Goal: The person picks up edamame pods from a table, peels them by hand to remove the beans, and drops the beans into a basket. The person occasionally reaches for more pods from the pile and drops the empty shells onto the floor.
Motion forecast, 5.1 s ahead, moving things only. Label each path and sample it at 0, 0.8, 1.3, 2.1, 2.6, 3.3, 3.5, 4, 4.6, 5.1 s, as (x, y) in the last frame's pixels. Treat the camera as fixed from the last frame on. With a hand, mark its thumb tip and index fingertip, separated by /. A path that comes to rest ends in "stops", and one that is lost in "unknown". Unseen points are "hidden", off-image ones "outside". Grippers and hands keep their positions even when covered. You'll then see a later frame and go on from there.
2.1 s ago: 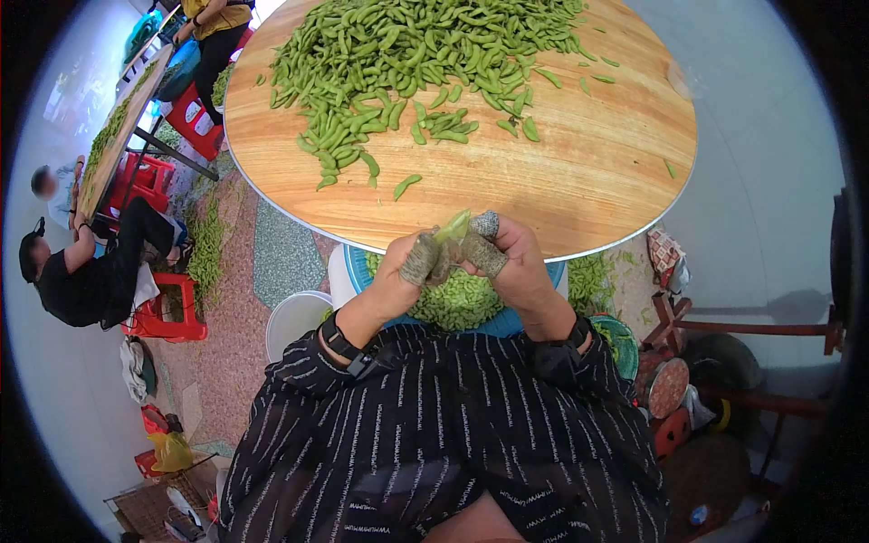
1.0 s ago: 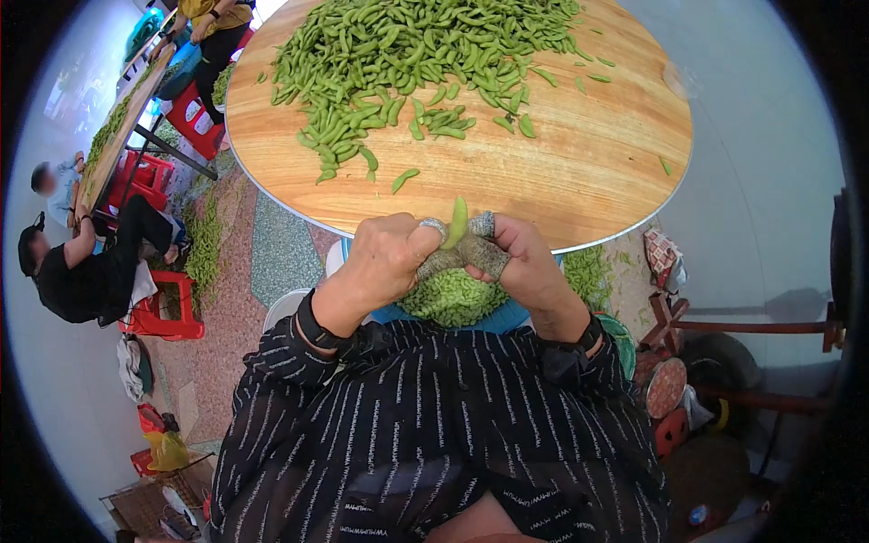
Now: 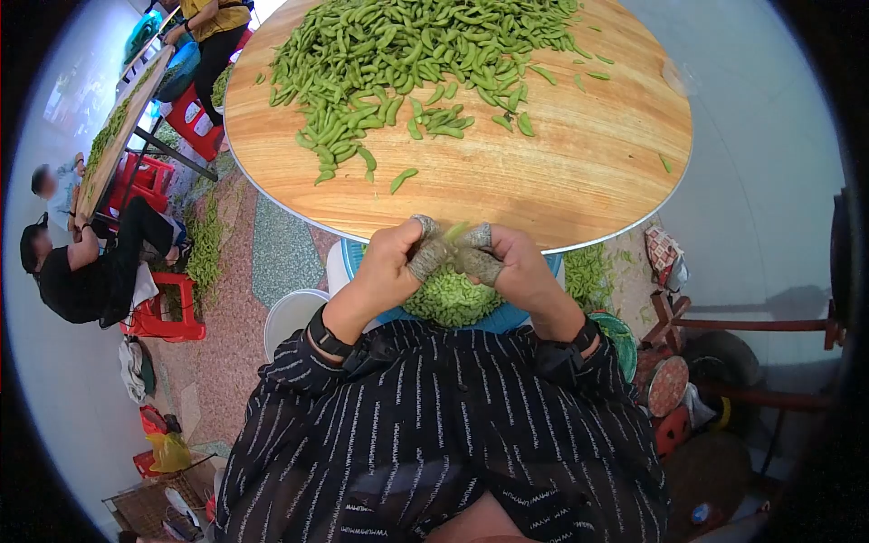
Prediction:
green edamame pod: (394, 110) (394, 110) (394, 110) (394, 110) (394, 110) (394, 110) (393, 104) (419, 114) (463, 201) (465, 208)
left hand: (445, 253)/(440, 243) (445, 255)/(444, 247) (439, 253)/(450, 241) (450, 244)/(456, 236) (440, 256)/(447, 242) (439, 257)/(454, 245) (405, 121)/(402, 117) (402, 131)/(402, 126) (441, 216)/(442, 205) (452, 226)/(449, 206)
right hand: (460, 257)/(455, 258) (470, 244)/(460, 243) (469, 261)/(472, 248) (472, 246)/(465, 237) (491, 240)/(475, 233) (615, 313)/(620, 306) (598, 310)/(605, 310) (532, 249)/(525, 241) (475, 228)/(468, 227) (479, 226)/(470, 217)

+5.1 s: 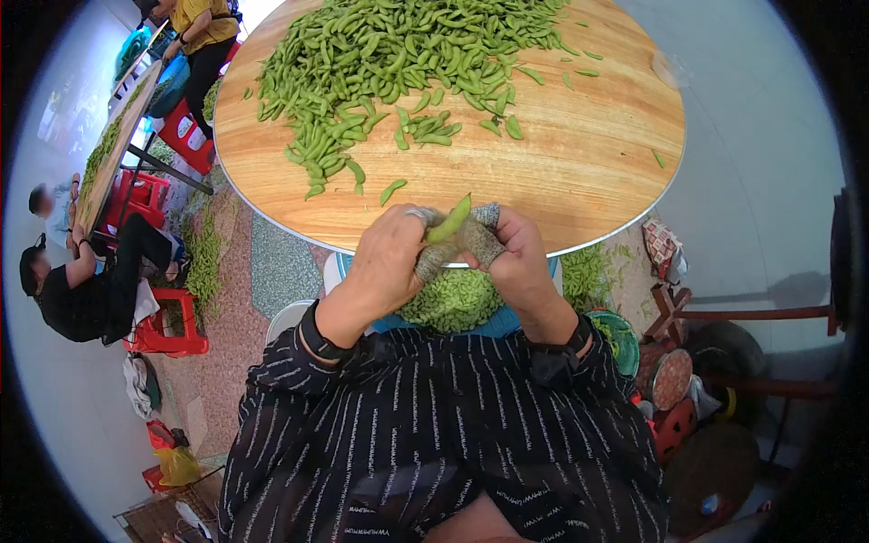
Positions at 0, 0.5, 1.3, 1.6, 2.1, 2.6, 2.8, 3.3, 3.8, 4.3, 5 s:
green edamame pod: (451, 221) (442, 231) (441, 236) (441, 238) (443, 268) hidden hidden hidden hidden hidden hidden
green edamame pod: hidden hidden hidden hidden hidden hidden (345, 124) (387, 142) (436, 222) (442, 223) (429, 234)
left hand: (440, 239)/(436, 219) (416, 229)/(441, 241) (445, 241)/(448, 240) (439, 254)/(446, 244) (438, 256)/(440, 254) (404, 227)/(407, 214) (338, 127)/(335, 116) (373, 159)/(377, 158) (418, 241)/(419, 232) (428, 250)/(428, 233) (391, 220)/(420, 241)
right hand: (467, 237)/(457, 230) (454, 247)/(445, 243) (449, 258)/(445, 252) (457, 247)/(451, 249) (459, 274)/(455, 268) (607, 319)/(614, 312) (604, 324)/(609, 318) (501, 254)/(490, 238) (450, 244)/(447, 247) (449, 237)/(447, 237) (442, 246)/(435, 246)

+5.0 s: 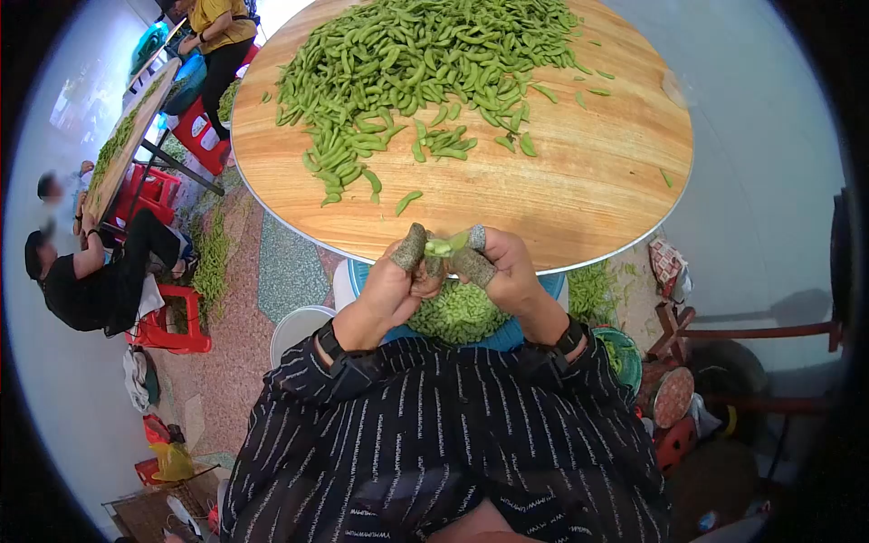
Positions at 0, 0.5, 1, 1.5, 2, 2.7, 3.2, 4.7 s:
green edamame pod: hidden hidden hidden (386, 134) (441, 214) (460, 251) (464, 252) (455, 258)
left hand: (408, 230)/(436, 251) (447, 260)/(441, 260) (436, 312)/(449, 289) (370, 148)/(371, 138) (428, 203)/(430, 198) (441, 280)/(441, 260) (453, 275)/(449, 253) (455, 255)/(453, 261)
right hand: (458, 257)/(451, 256) (460, 272)/(456, 271) (583, 317)/(586, 306) (586, 326)/(585, 316) (465, 249)/(458, 215) (477, 262)/(467, 258) (481, 254)/(473, 247) (482, 281)/(471, 271)

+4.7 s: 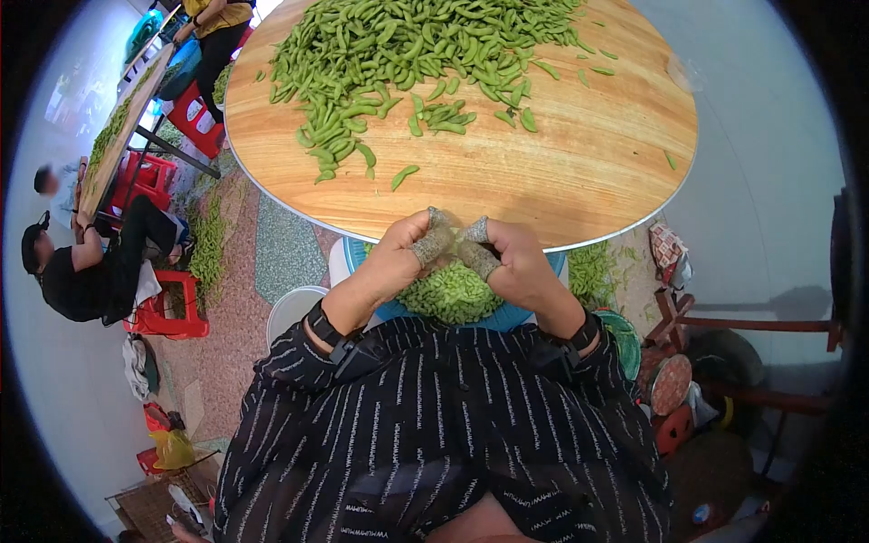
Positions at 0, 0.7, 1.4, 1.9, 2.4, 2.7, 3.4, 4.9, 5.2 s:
green edamame pod: (452, 233) (444, 238) (449, 263) hidden hidden hidden hidden hidden hidden
green edamame pod: hidden hidden hidden (387, 107) (392, 113) (442, 208) (449, 228) (445, 233) (443, 233)
left hand: (453, 230)/(451, 237) (429, 258)/(436, 236) (436, 268)/(448, 251) (398, 120)/(385, 119) (393, 126)/(392, 130) (425, 213)/(429, 208) (439, 239)/(441, 229) (440, 257)/(435, 238) (432, 253)/(433, 241)
right hand: (480, 258)/(469, 247) (466, 260)/(460, 248) (470, 268)/(471, 258) (608, 323)/(614, 322) (527, 247)/(520, 235) (464, 223)/(452, 219) (459, 238)/(455, 236) (455, 246)/(448, 240) (451, 246)/(444, 237)

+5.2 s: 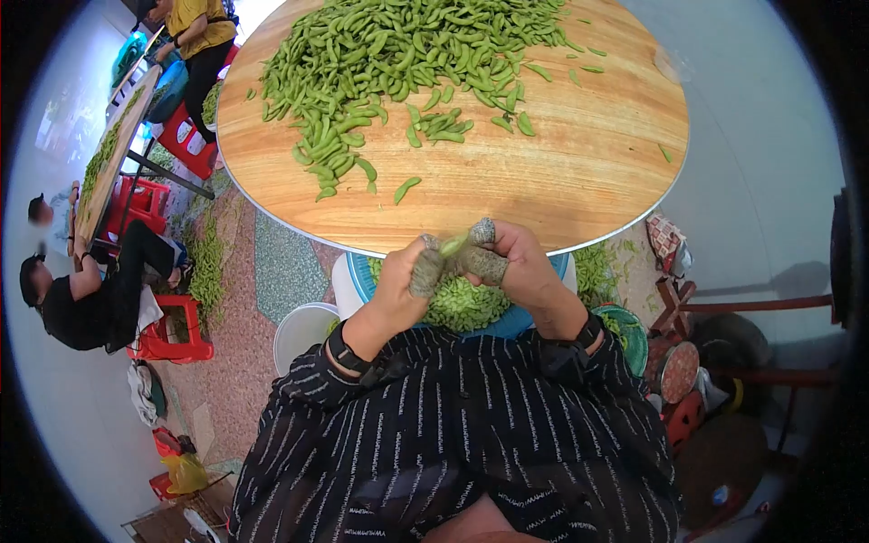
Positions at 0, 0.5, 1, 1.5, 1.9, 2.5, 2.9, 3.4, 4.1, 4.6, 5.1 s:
green edamame pod: (454, 244) (424, 237) (413, 249) (439, 266) (460, 274) hidden hidden hidden hidden hidden hidden
green edamame pod: hidden hidden hidden hidden hidden hidden hidden hidden hidden (360, 109) (440, 168)
left hand: (443, 266)/(443, 253) (419, 262)/(425, 240) (417, 273)/(420, 259) (446, 277)/(456, 276) (466, 287)/(467, 284) (441, 300)/(452, 287) (424, 303)/(424, 294) (413, 305)/(409, 301) (384, 227)/(391, 211) (346, 117)/(355, 105) (439, 172)/(434, 164)
right hand: (463, 257)/(455, 249) (435, 247)/(428, 245) (413, 266)/(412, 257) (449, 286)/(451, 278) (475, 291)/(474, 280) (548, 303)/(547, 293) (504, 317)/(497, 311) (478, 313)/(473, 309) (622, 327)/(622, 320) (549, 291)/(546, 278) (462, 194)/(453, 170)

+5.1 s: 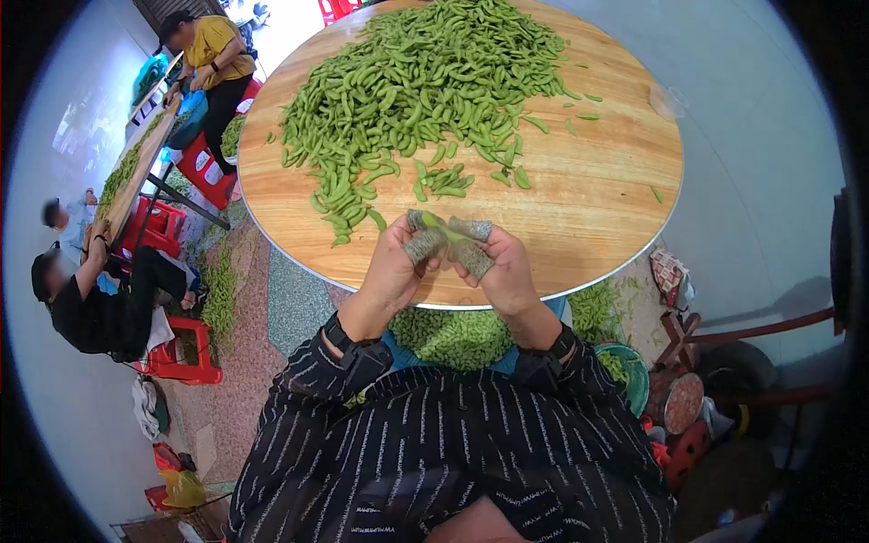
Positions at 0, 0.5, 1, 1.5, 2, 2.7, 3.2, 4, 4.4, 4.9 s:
green edamame pod: (440, 227) (451, 252) (457, 254) (454, 264) (461, 269) (461, 268) (470, 280) (466, 279) (468, 285) (467, 290)
left hand: (438, 231)/(435, 223) (442, 281)/(432, 264) (441, 283)/(433, 268) (457, 294)/(448, 283) (463, 287)/(457, 279) (461, 285)/(465, 280) (452, 302)/(463, 283) (440, 302)/(453, 277) (440, 304)/(451, 285) (471, 304)/(459, 288)
right hand: (458, 250)/(451, 228) (473, 266)/(463, 265) (467, 271)/(460, 263) (463, 281)/(460, 273) (468, 284)/(459, 276) (468, 282)/(467, 280) (485, 285)/(480, 278) (478, 291)/(474, 291) stops

